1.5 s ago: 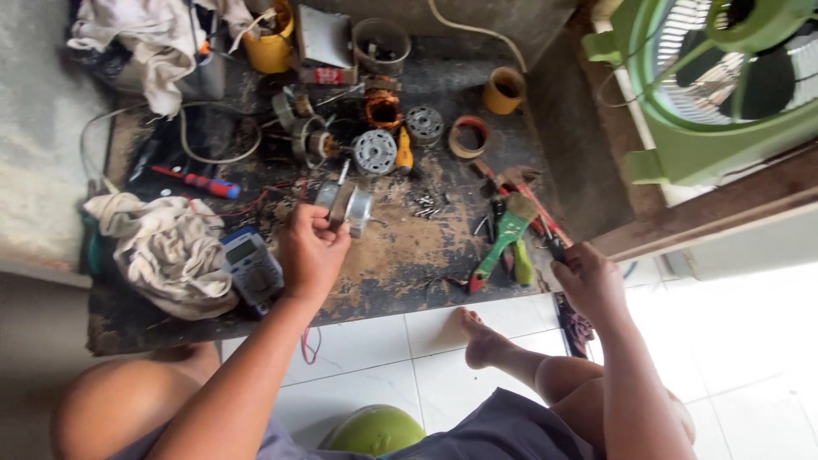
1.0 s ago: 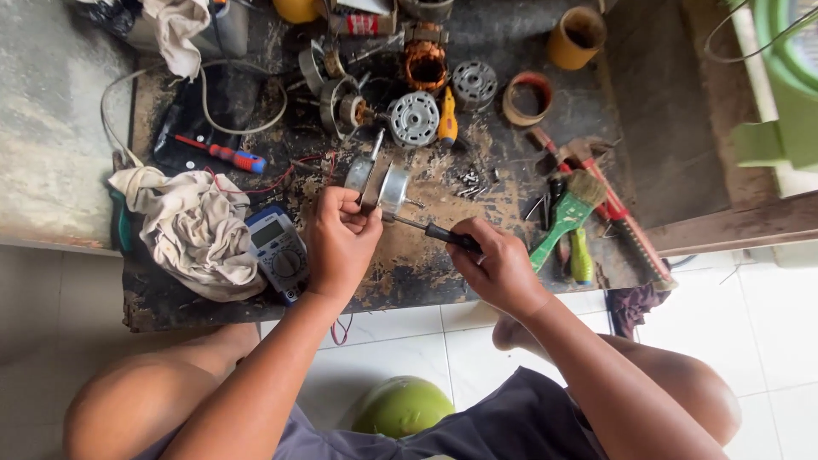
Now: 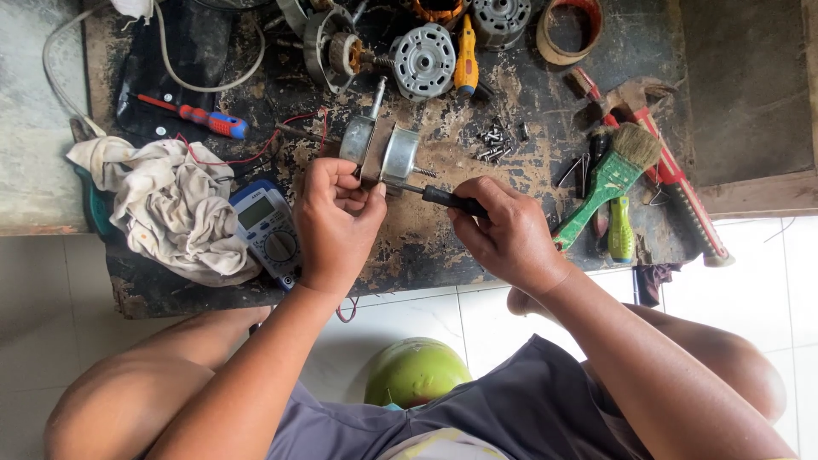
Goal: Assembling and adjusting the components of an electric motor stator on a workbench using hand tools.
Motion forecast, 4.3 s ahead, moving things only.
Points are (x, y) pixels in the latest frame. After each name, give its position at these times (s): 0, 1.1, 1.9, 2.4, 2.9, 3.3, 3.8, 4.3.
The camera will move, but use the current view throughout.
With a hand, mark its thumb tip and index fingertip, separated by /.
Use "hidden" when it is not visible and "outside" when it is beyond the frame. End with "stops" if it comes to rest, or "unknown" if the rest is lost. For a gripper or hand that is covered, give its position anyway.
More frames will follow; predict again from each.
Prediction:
left hand: (376, 187)/(349, 172) (347, 177)/(350, 169) stops
right hand: (455, 208)/(455, 197) (449, 199)/(445, 192) (448, 192)/(442, 203) (436, 190)/(435, 208) (426, 198)/(436, 195) (433, 185)/(438, 209) (423, 192)/(424, 194) (427, 208)/(430, 190)

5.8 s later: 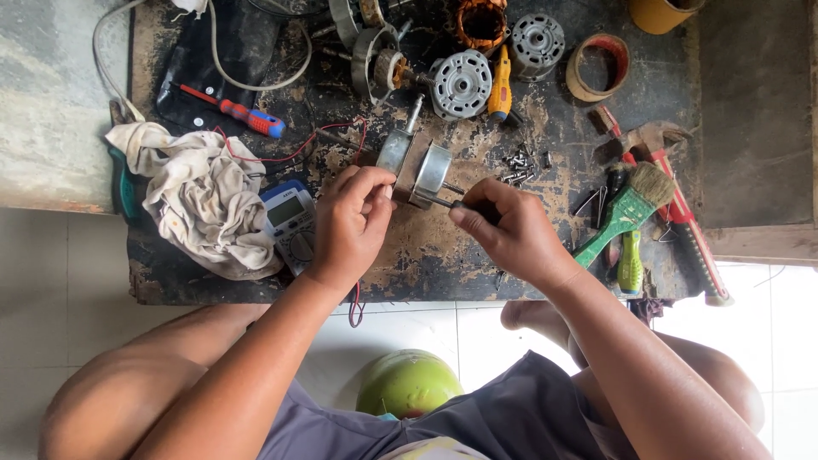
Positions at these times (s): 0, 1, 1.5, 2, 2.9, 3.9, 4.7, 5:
silver electric fan motor: (414, 169) (413, 167) (413, 169) (415, 168) (415, 168) (416, 178) (414, 175) (408, 196)
black-handled screwdriver: (460, 207) (459, 207) (456, 208) (461, 204) (590, 158) (587, 173) stops
left hand: (381, 189)/(390, 183) (383, 188)/(392, 182) (383, 189)/(392, 185) (383, 187)/(392, 181) (381, 190)/(392, 181) (440, 197)/(411, 126) (433, 226)/(388, 172) (430, 258)/(367, 184)
right hand: (452, 212)/(461, 212) (448, 214)/(454, 211) (457, 201)/(458, 217) (453, 208)/(455, 212) (585, 174)/(597, 154) (424, 224)/(437, 190) (447, 197)/(451, 149) (440, 230)/(435, 166)

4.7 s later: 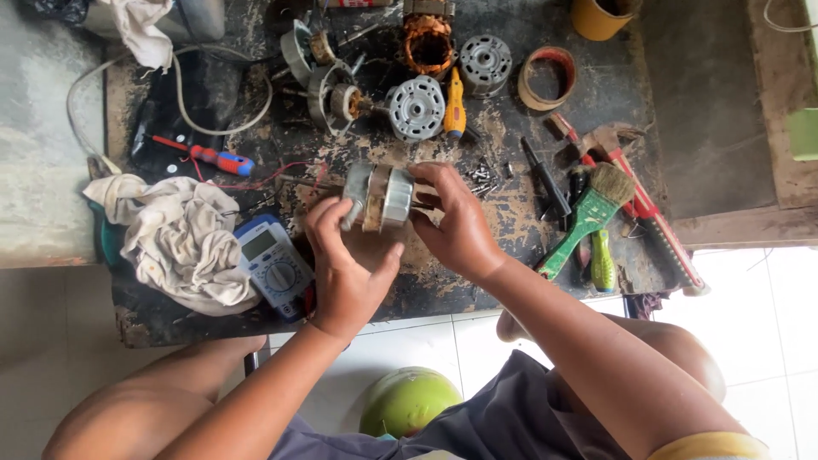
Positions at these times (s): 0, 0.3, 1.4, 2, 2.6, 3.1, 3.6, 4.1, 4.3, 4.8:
silver electric fan motor: (377, 198) (372, 219) (372, 213) (377, 213) (369, 204) (367, 203) (361, 205) (348, 202) (339, 194) (323, 191)
left hand: (400, 246)/(348, 199) (398, 277)/(330, 212) (397, 237)/(342, 175) (408, 237)/(351, 167) (398, 226)/(341, 158) (394, 231)/(339, 160) (389, 235)/(319, 182) (373, 237)/(314, 182) (366, 230)/(296, 169) (356, 227)/(284, 175)
right hand: (414, 215)/(410, 170) (410, 247)/(397, 187) (416, 229)/(419, 237) (415, 229)/(422, 241) (411, 218)/(418, 236) (409, 222)/(417, 238) (403, 224)/(412, 239) (384, 236)/(388, 234) (388, 233)/(394, 233) (375, 225)/(375, 224)

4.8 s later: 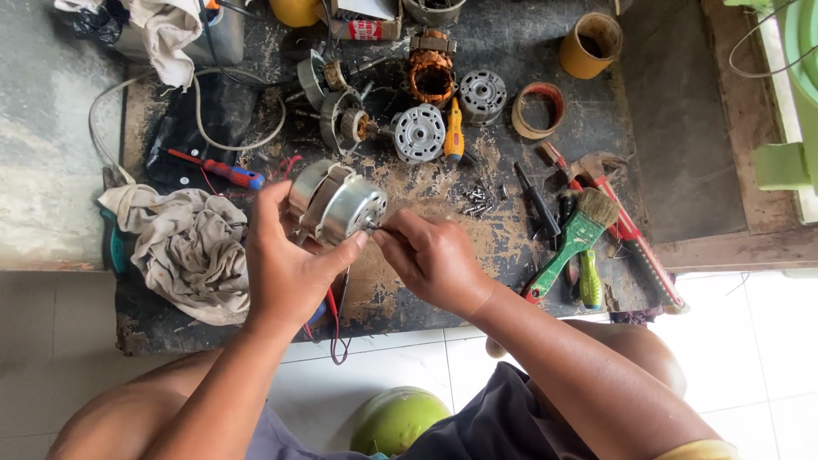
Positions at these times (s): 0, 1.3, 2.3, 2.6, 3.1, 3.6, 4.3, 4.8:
silver electric fan motor: (335, 204) (352, 193) (345, 205) (356, 204) (363, 211) (312, 184) (316, 177) (336, 184)
black-handled screwdriver: (537, 202) (511, 173) (387, 209) (477, 156) (407, 221) (376, 232) (395, 225) (360, 231)
left hand: (364, 238)/(298, 189) (342, 192)/(337, 202) (352, 200)/(328, 217) (357, 225)/(324, 203) (368, 235)/(333, 203) (341, 208)/(288, 195) (331, 205)/(281, 187) (332, 220)/(311, 177)
right hand: (382, 237)/(382, 236) (513, 191)/(517, 168) (412, 225)/(416, 202) (473, 179)/(479, 167) (419, 238)/(418, 236) (393, 251)/(401, 244) (395, 242)/(415, 257) (372, 272)/(375, 295)

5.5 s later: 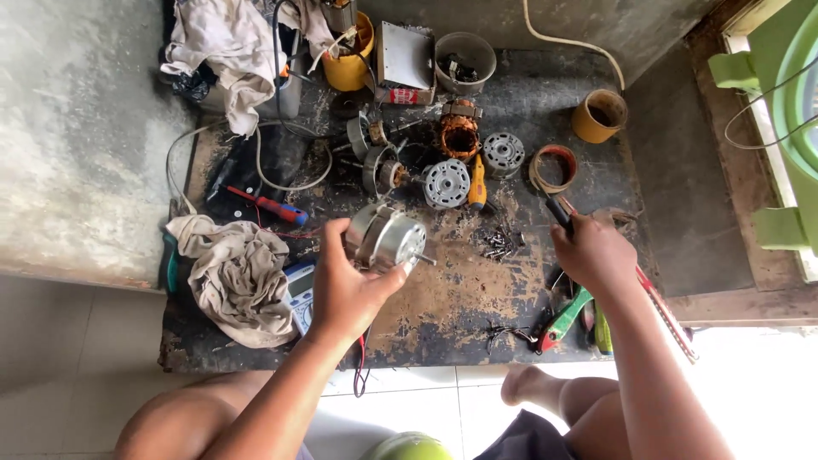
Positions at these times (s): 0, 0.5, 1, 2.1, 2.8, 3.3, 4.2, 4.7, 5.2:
silver electric fan motor: (385, 239) (398, 245) (397, 254) (396, 246) stops
black-handled screwdriver: (557, 211) (551, 232) stops
left hand: (407, 271)/(357, 227) (420, 271)/(371, 230) (422, 278)/(372, 237) (422, 268)/(372, 230) (420, 276)/(368, 229) (394, 285)/(365, 241) (377, 271)/(378, 260) (373, 261)/(378, 259) (380, 264)/(382, 263)
right hand: (558, 230)/(566, 245) (473, 267)/(472, 260) (432, 279)/(443, 289) (436, 269)/(433, 274) (517, 255)/(509, 245) (505, 260)/(509, 253) (394, 273)/(395, 263) (401, 273)/(397, 262) (409, 280)/(406, 269)

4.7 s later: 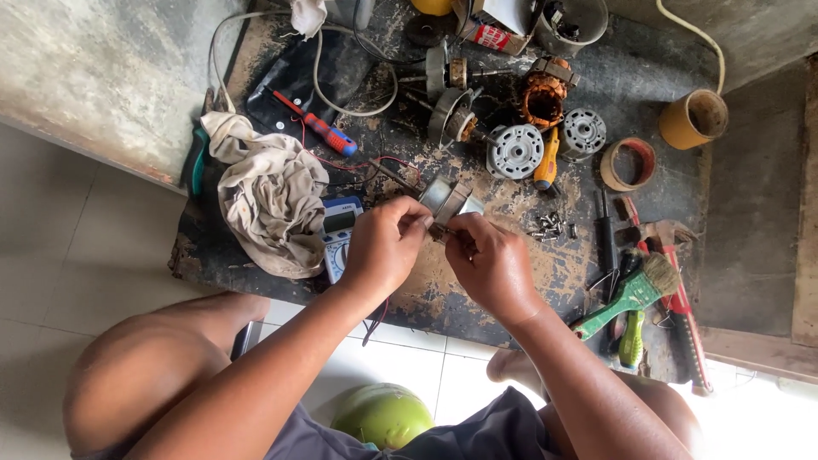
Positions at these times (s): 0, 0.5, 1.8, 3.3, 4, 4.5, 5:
small metal screw: hidden hidden (450, 237) (445, 263) (448, 268) (441, 271) (438, 258)
left hand: (425, 218)/(430, 217) (432, 223)/(433, 223) (437, 227)/(432, 230) (447, 237)/(434, 262) (442, 254)/(432, 289) (437, 249)/(436, 275) (434, 246)/(430, 259)
right hand: (451, 239)/(450, 226) (457, 248)/(457, 235) (450, 246)/(453, 239) (453, 271)/(456, 278) (458, 276)/(463, 285) (442, 281)/(445, 265) (450, 266)/(444, 258)

